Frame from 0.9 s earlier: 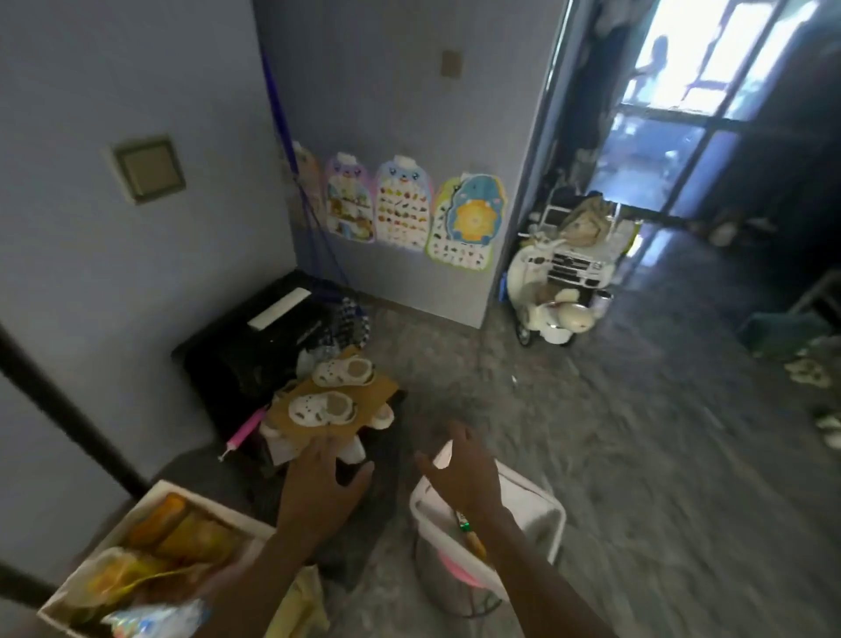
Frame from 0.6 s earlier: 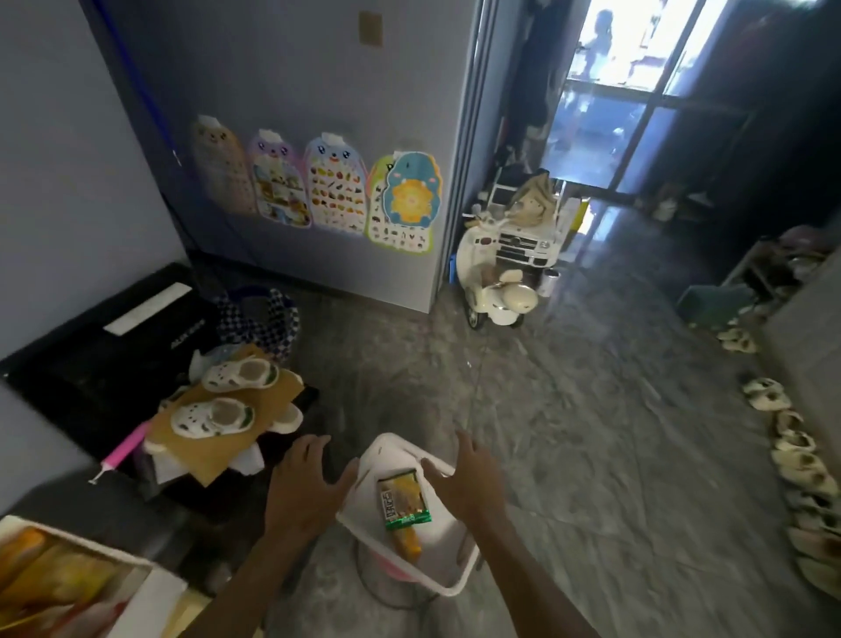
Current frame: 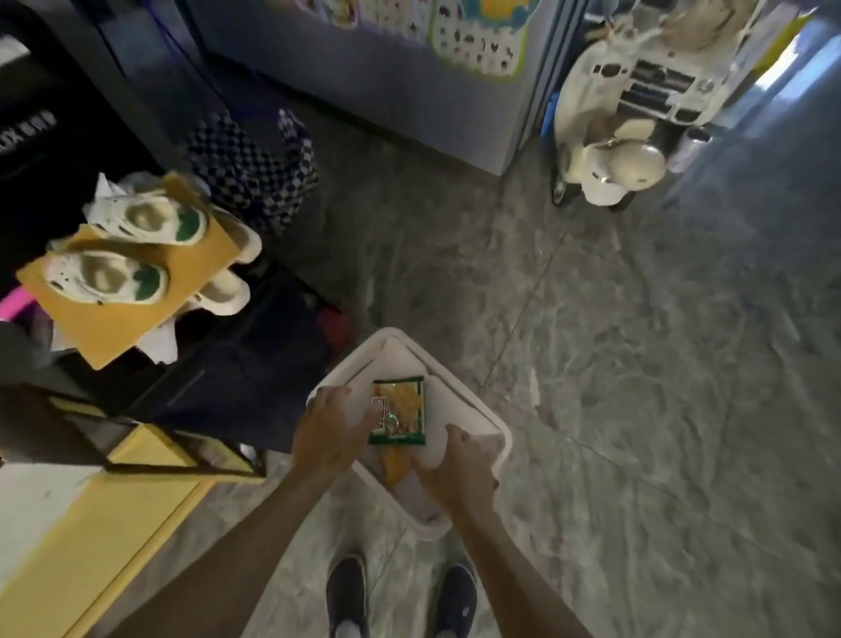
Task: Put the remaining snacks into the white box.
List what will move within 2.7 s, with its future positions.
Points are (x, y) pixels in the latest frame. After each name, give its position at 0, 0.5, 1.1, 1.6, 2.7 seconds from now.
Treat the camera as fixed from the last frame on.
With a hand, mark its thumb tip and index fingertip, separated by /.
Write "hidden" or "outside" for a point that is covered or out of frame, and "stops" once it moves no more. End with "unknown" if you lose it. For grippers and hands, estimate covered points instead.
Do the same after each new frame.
green-edged snack packet: (398, 410) (401, 410) (375, 364) (120, 337) outside
small orange snack packet: (394, 462) (394, 460) (423, 439) (333, 346) outside
left hand: (381, 402)/(353, 395) (403, 410)/(387, 418) (355, 373)/(343, 372) (5, 397)/outside outside
right hand: (411, 445)/(444, 435) (379, 463)/(397, 474) (416, 461)/(434, 459) (325, 389)/(354, 390) outside

